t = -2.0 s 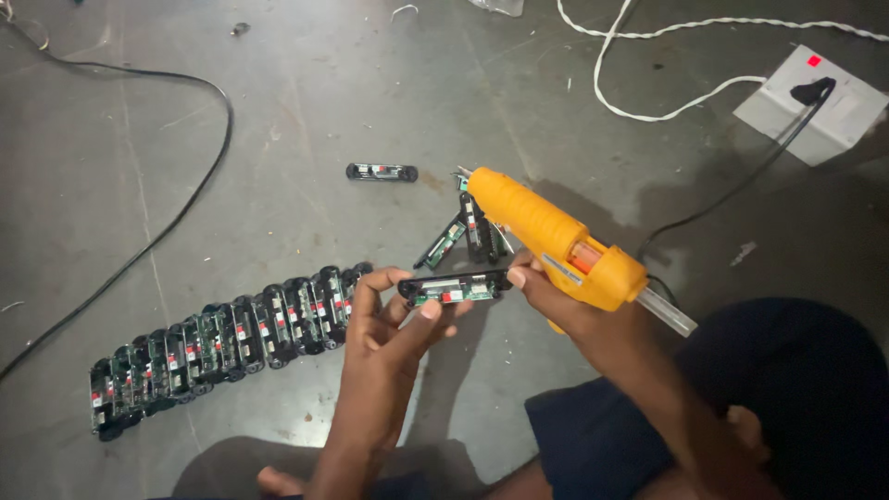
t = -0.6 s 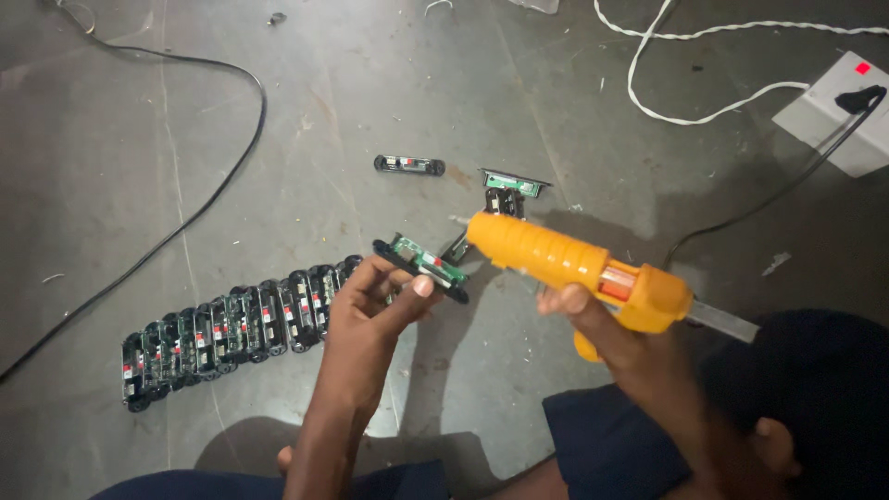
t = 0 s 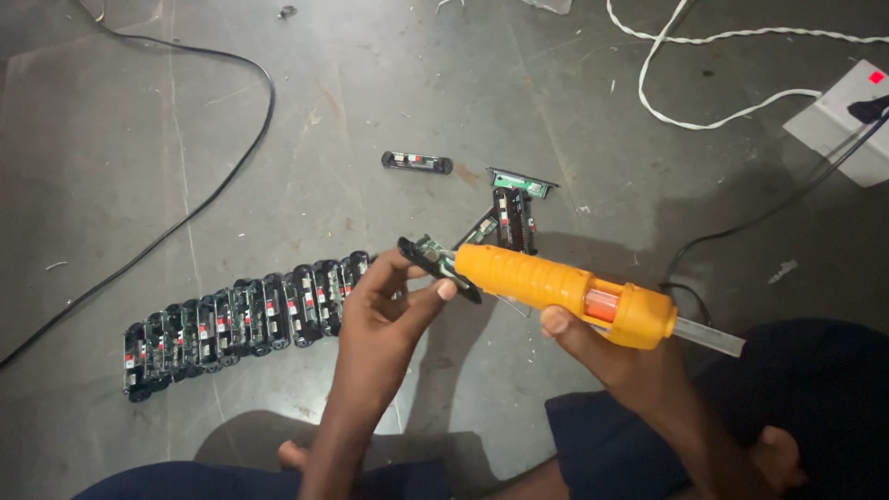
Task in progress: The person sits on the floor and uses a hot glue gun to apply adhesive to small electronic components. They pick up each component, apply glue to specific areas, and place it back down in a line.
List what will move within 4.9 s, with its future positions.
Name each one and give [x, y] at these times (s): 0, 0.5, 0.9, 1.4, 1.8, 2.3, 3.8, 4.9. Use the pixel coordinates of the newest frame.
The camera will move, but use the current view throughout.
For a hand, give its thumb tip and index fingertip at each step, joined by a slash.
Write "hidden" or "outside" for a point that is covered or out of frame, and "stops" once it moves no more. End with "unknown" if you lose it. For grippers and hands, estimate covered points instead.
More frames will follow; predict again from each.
yellow hot glue gun: [567, 292] [565, 293] [566, 296] [565, 298] [565, 297] [626, 255] [565, 302] [567, 298]
right hand: [548, 320]/[557, 311] [542, 325]/[554, 303] [545, 325]/[555, 301] [541, 330]/[550, 305] [540, 328]/[553, 305] [615, 278]/[596, 295] [539, 333]/[552, 302] [541, 326]/[553, 300]

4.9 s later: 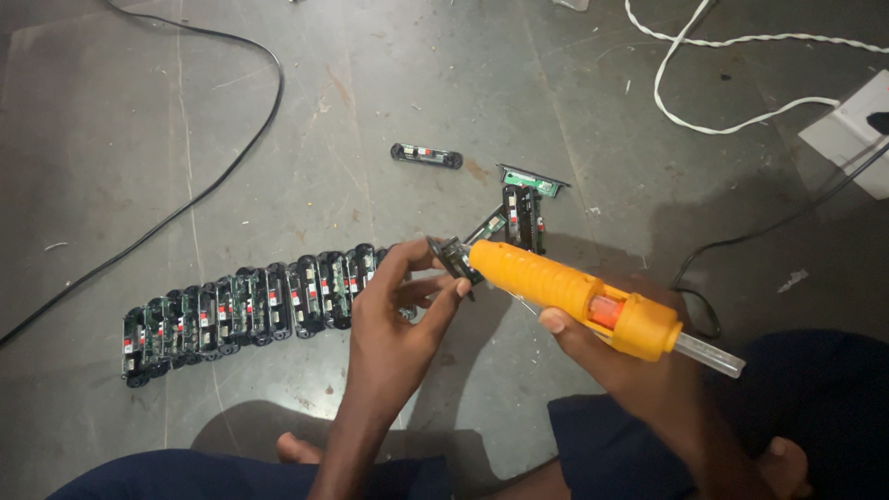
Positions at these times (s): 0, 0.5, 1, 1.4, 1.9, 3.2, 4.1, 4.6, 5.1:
yellow hot glue gun: [575, 294] [609, 262] [577, 301] [567, 306] [566, 303] [568, 299] [563, 303] [573, 283] [612, 256]
green circuit board module with black faceplate: [454, 264] [438, 256] [427, 251] [437, 252] [438, 250] [426, 244] [433, 251] [433, 251] [408, 242]
left hand: [461, 287]/[440, 245] [446, 275]/[428, 243] [436, 271]/[417, 244] [447, 276]/[425, 243] [449, 277]/[428, 239] [433, 266]/[415, 234] [441, 274]/[422, 233] [440, 274]/[422, 233] [410, 256]/[404, 248]
right hand: [547, 322]/[560, 296] [579, 296]/[598, 290] [549, 335]/[563, 310] [541, 338]/[568, 324] [541, 336]/[558, 316] [541, 331]/[560, 310] [536, 338]/[568, 316] [549, 317]/[563, 299] [579, 286]/[596, 295]

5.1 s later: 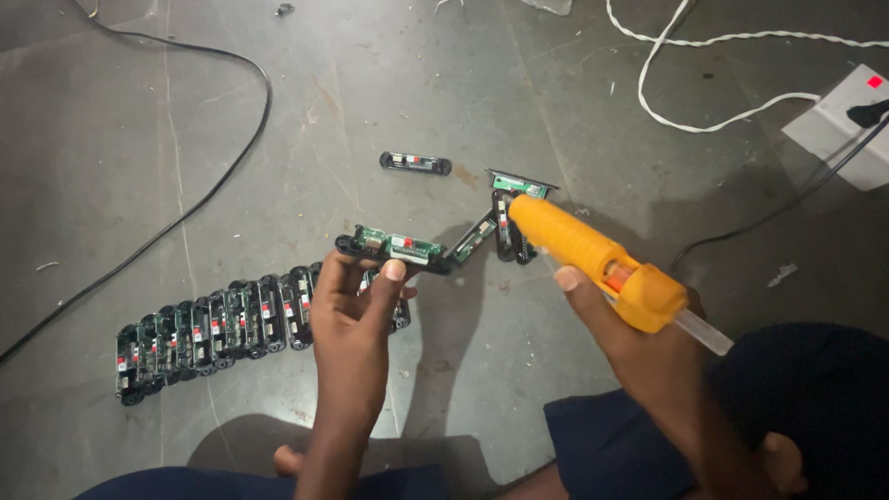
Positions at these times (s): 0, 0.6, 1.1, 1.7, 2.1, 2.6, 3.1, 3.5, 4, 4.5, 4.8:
yellow hot glue gun: [597, 257] [562, 295] [563, 298] [592, 271] [582, 284] [576, 281] [576, 279] [562, 302] [550, 313] stops
green circuit board module with black faceplate: [394, 250] [403, 252] [393, 250] [389, 245] [400, 253] [417, 264] [416, 269] [414, 265] stops
left hand: [397, 264]/[391, 256] [407, 268]/[399, 253] [391, 259]/[392, 261] [385, 255]/[387, 255] [398, 263]/[405, 250] [413, 276]/[395, 231] [407, 274]/[397, 239] [415, 279]/[385, 228] [433, 282]/[397, 220] stops
right hand: [566, 288]/[583, 297] [541, 332]/[554, 319] [541, 332]/[551, 299] [564, 307]/[586, 299] [557, 314]/[569, 308] [553, 316]/[566, 310] [548, 323]/[565, 309] [544, 336]/[550, 319] [527, 342]/[541, 326] [524, 342]/[547, 331] [525, 342]/[551, 333]

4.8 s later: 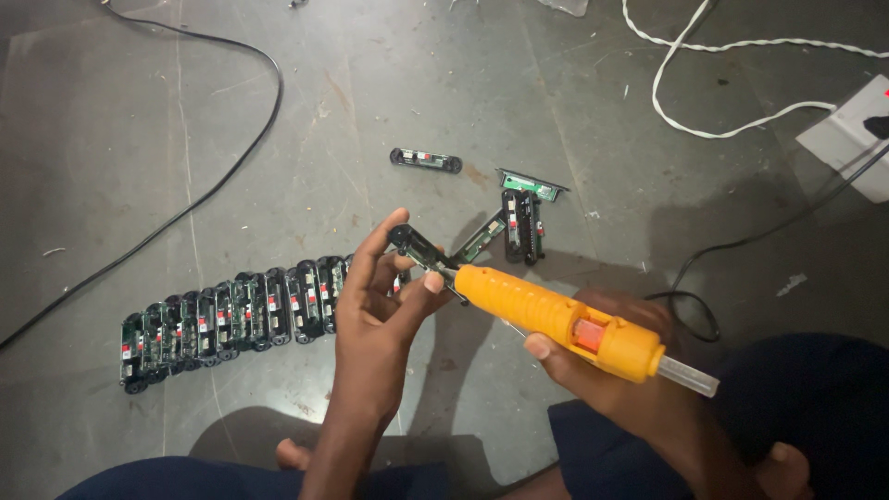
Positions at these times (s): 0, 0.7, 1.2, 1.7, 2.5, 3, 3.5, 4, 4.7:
yellow hot glue gun: [558, 319] [557, 321] [555, 320] [555, 320] [557, 322] [557, 322] [556, 322] [533, 355] [591, 268]
green circuit board module with black faceplate: [426, 260] [424, 261] [419, 259] [415, 258] [409, 255] [420, 259] [413, 256] [380, 239] [388, 255]
left hand: [440, 280]/[405, 214] [437, 279]/[401, 213] [428, 276]/[393, 209] [422, 272]/[385, 208] [413, 268]/[374, 204] [429, 276]/[394, 211] [415, 269]/[379, 206] [373, 252]/[339, 213] [386, 268]/[348, 233]
right hand: [535, 346]/[561, 337] [534, 348]/[555, 331] [531, 347]/[555, 333] [533, 349]/[554, 335] [532, 351]/[560, 332] [534, 350]/[557, 331] [533, 349]/[557, 330] [530, 394]/[568, 372] [583, 298]/[566, 298]

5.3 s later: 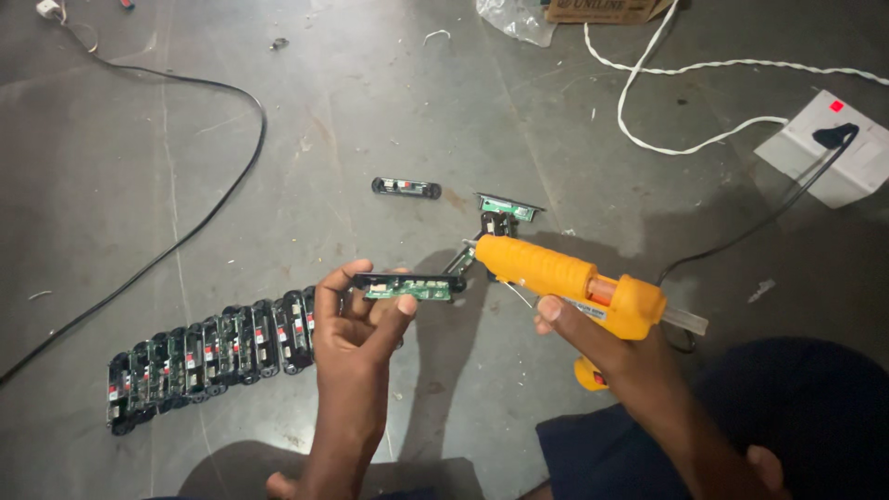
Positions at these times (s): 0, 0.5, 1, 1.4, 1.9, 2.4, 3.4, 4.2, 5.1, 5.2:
yellow hot glue gun: [571, 281] [567, 305] [563, 310] [562, 317] [562, 322] [560, 318] [558, 327] stops
green circuit board module with black faceplate: [407, 286] [398, 283] [404, 287] [398, 287] [392, 283] [391, 283] [433, 292] stops
left hand: [408, 305]/[368, 265] [403, 302]/[366, 268] [407, 302]/[371, 268] [402, 302]/[367, 268] [400, 300]/[363, 266] [396, 299]/[357, 262] [448, 322]/[424, 267] stops
right hand: [552, 307]/[541, 296] [550, 333]/[546, 331] [549, 343]/[545, 330] [549, 367]/[535, 338] [550, 370]/[537, 341] [543, 352]/[550, 330] [541, 364]/[542, 346] [534, 360]/[540, 345] [538, 374]/[547, 344] [534, 375]/[548, 342]

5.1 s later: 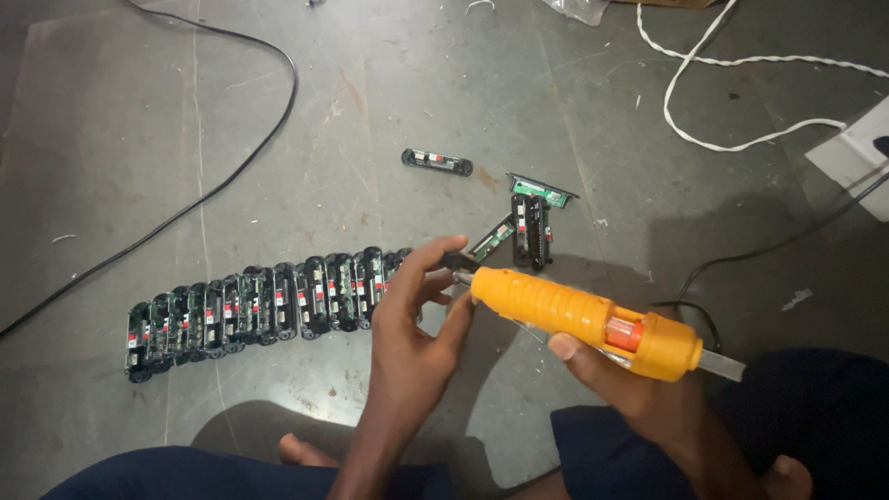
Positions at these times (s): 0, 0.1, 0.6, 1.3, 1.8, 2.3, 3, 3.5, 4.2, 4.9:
yellow hot glue gun: [585, 317] [586, 317] [584, 320] [637, 276] [586, 308] [580, 315] [577, 323] [575, 323] [600, 301] [724, 268]
green circuit board module with black faceplate: [463, 268] [464, 268] [460, 267] [457, 267] [452, 266] [461, 271] [467, 266] [469, 267] [453, 264] [270, 258]
left hand: [472, 299]/[456, 239] [474, 299]/[458, 241] [472, 298]/[453, 237] [457, 285]/[426, 245] [461, 286]/[429, 246] [470, 293]/[445, 248] [465, 292]/[440, 241] [466, 298]/[443, 246] [454, 286]/[418, 238] [263, 264]/[194, 205]
right hand: [560, 357]/[570, 327] [555, 358]/[572, 326] [554, 355]/[567, 326] [608, 303]/[603, 313] [568, 357]/[562, 328] [556, 353]/[564, 332] [549, 358]/[561, 325] [550, 359]/[559, 329] [578, 348]/[574, 323] [670, 287]/[651, 280]

